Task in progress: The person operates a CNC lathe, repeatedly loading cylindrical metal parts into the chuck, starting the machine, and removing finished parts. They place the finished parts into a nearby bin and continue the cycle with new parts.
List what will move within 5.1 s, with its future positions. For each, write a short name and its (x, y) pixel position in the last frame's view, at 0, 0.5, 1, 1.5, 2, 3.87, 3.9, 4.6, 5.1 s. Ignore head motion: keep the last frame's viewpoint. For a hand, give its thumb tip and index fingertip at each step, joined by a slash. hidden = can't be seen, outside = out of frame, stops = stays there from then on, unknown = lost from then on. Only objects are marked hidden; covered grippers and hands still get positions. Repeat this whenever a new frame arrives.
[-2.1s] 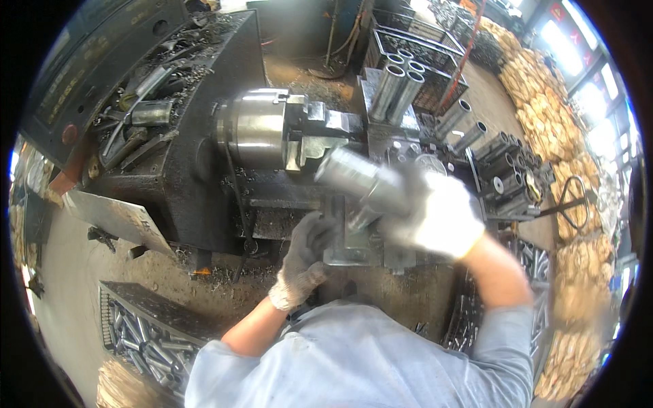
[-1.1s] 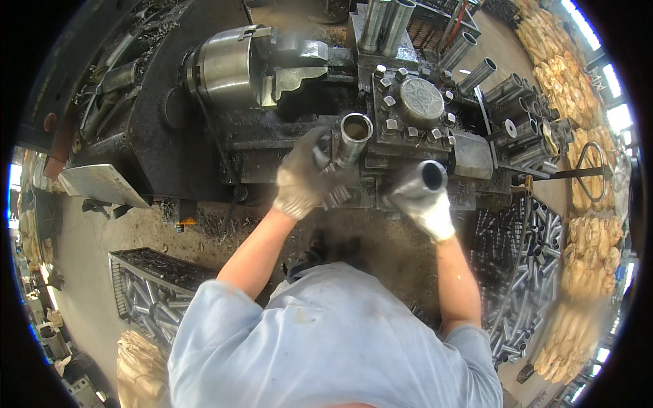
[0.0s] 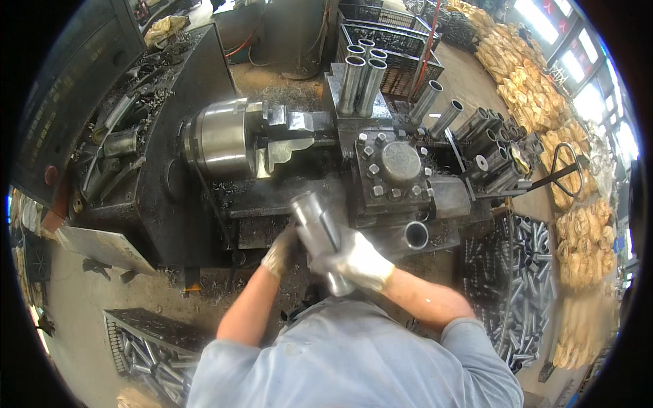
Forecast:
shiny steel tube: (404, 238) (404, 238) (404, 238) (404, 238) (404, 238) outside stops
shiny steel tube: (321, 243) (329, 126) (334, 133) (324, 132) (324, 132) hidden hidden hidden hidden
left hand: (305, 216)/(322, 216) (297, 216)/(290, 206) (177, 302)/(189, 302) (176, 295)/(180, 297) (88, 149)/(71, 133) outside/(464, 403) outside/(467, 406) unknown
right hand: (313, 268)/(317, 239) (355, 130)/(345, 114) (346, 148)/(350, 137) (363, 119)/(357, 95) (461, 218)/(462, 205) outside outside unknown

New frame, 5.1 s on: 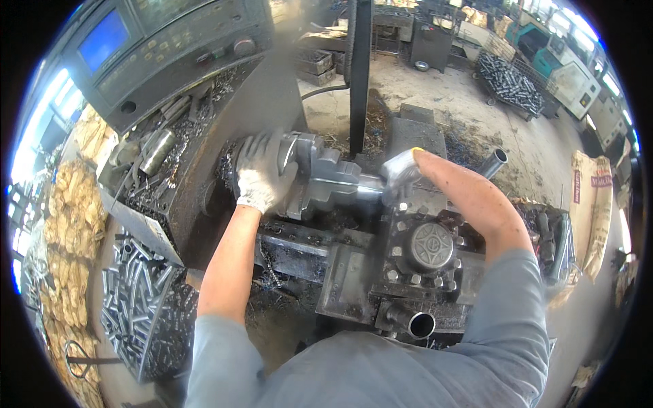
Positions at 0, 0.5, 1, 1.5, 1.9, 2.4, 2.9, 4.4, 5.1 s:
shiny steel tube: (412, 320) (412, 320) (412, 320) (412, 320) (412, 320) (407, 318) (295, 290) (370, 181) (364, 193)
shiny steel tube: (369, 187) (459, 150) (315, 311) (375, 329) (478, 398) hidden hidden hidden hidden
dark steel split sleeve half: hidden (464, 157) (329, 300) (321, 293) (308, 301) (334, 337) (289, 281) hidden hidden
left hand: (292, 164)/(283, 127) (295, 159)/(284, 127) (336, 292)/(358, 273) (325, 280)/(329, 292) (309, 272)/(329, 288) (340, 314)/(359, 320) (282, 254)/(307, 265) (201, 291)/(208, 289) (219, 88)/(203, 56)
right hand: (381, 204)/(378, 193) (450, 179)/(464, 154) (348, 309)/(338, 302) (368, 357)/(380, 345) (459, 401)/(460, 406) (383, 327)/(403, 305) (353, 293)/(365, 283) (375, 199)/(370, 168) (363, 331)/(359, 315)

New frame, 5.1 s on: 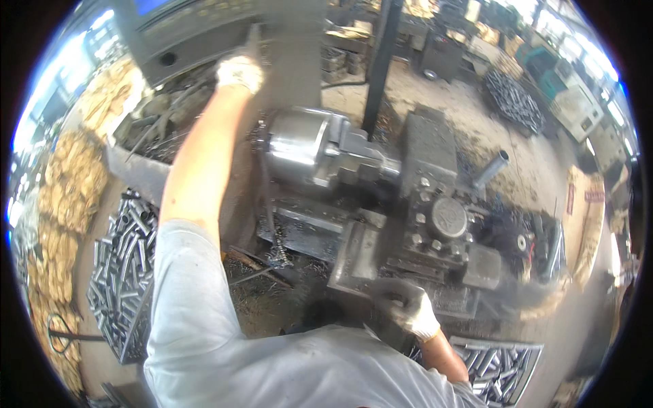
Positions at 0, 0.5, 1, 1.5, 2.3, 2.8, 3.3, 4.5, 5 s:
shiny steel tube: hidden hidden hidden hidden (105, 266) (170, 401) outside hidden hidden
shiny steel tube: hidden hidden hidden hidden hidden (109, 315) (133, 334) hidden hidden
left hand: (261, 56)/(251, 24) (263, 355)/(256, 350) outside outside (139, 343)/(134, 344) (178, 398)/outside outside unknown
right hand: (378, 301)/(376, 284) (306, 322)/(299, 313) (249, 327)/(250, 324) (218, 350)/(219, 343) (111, 276)/(115, 277) (111, 325)/(112, 320) (129, 343)/(131, 339) unknown

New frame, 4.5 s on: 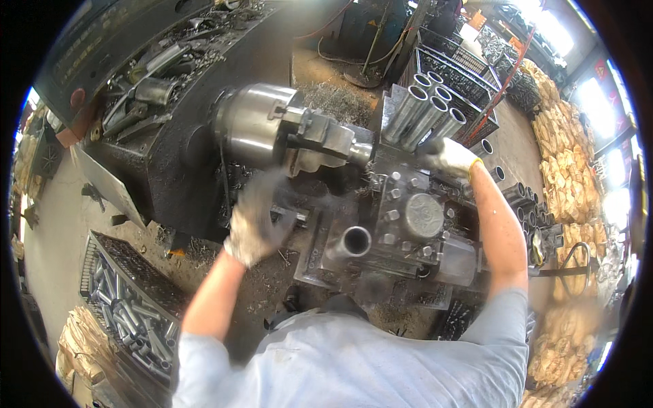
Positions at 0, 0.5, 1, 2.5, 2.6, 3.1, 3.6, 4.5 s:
shiny steel tube: (360, 152) (360, 152) (360, 152) (324, 286) (328, 298) (397, 295) stops
shiny steel tube: (349, 245) (349, 245) (349, 245) (349, 245) (349, 245) (346, 227) (270, 257) (372, 150)
steel split sleeve half: hidden hidden hidden (297, 277) (294, 277) (335, 232) (260, 254) (358, 155)
steel split sleeve half: hidden hidden hidden hidden (322, 302) (322, 302) (304, 282) (365, 142)
left hand: (293, 209)/(286, 167) (283, 141)/(278, 100) (278, 139)/(277, 100) (289, 257)/(308, 254) (289, 256)/(308, 260) (351, 241)/(339, 206) (245, 215)/(286, 223) (276, 218)/(275, 209)
right hand: (421, 160)/(419, 156) (416, 138)/(412, 137) (371, 140)/(374, 127) (316, 316)/(320, 292) (323, 320)/(329, 301) (380, 313)/(390, 302) (325, 264)/(333, 253) (396, 168)/(390, 144)

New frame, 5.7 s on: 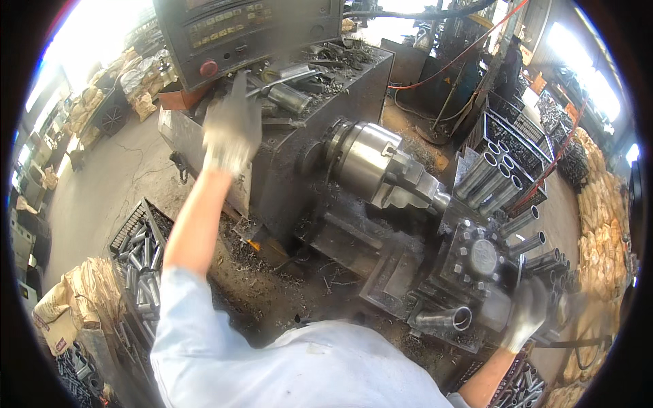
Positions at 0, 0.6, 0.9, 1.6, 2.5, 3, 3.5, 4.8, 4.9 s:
shiny steel tube: (444, 319) (445, 319) (402, 336) outside outside stops
left hand: (249, 107)/(238, 80) (321, 327)/(319, 321) (296, 371)/(290, 363) outside outside unknown
right hand: (529, 288)/(536, 278) (447, 328)/(467, 301) (389, 331)/(395, 324) outside unknown

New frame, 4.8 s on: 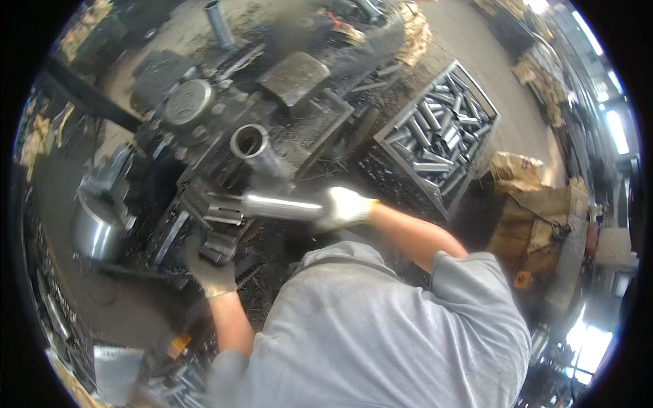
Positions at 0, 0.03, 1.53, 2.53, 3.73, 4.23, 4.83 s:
shiny steel tube: (286, 208) (307, 205) hidden hidden hidden hidden hidden
shiny steel tube: (257, 151) (257, 151) (180, 253) (150, 141) (125, 154) hidden hidden
dark steel split sleeve half: (217, 248) (215, 249) (180, 258) hidden hidden hidden hidden
left hand: (197, 235)/(203, 222) (198, 238)/(203, 226) (154, 248)/(178, 232) (202, 344)/(203, 331) unknown
right hand: (306, 230)/(309, 209) (332, 228)/(335, 204) (230, 213)/(231, 195) (171, 140)/(159, 131) (235, 213)/(215, 206) (272, 281)/(263, 284) (323, 348)/(317, 347)

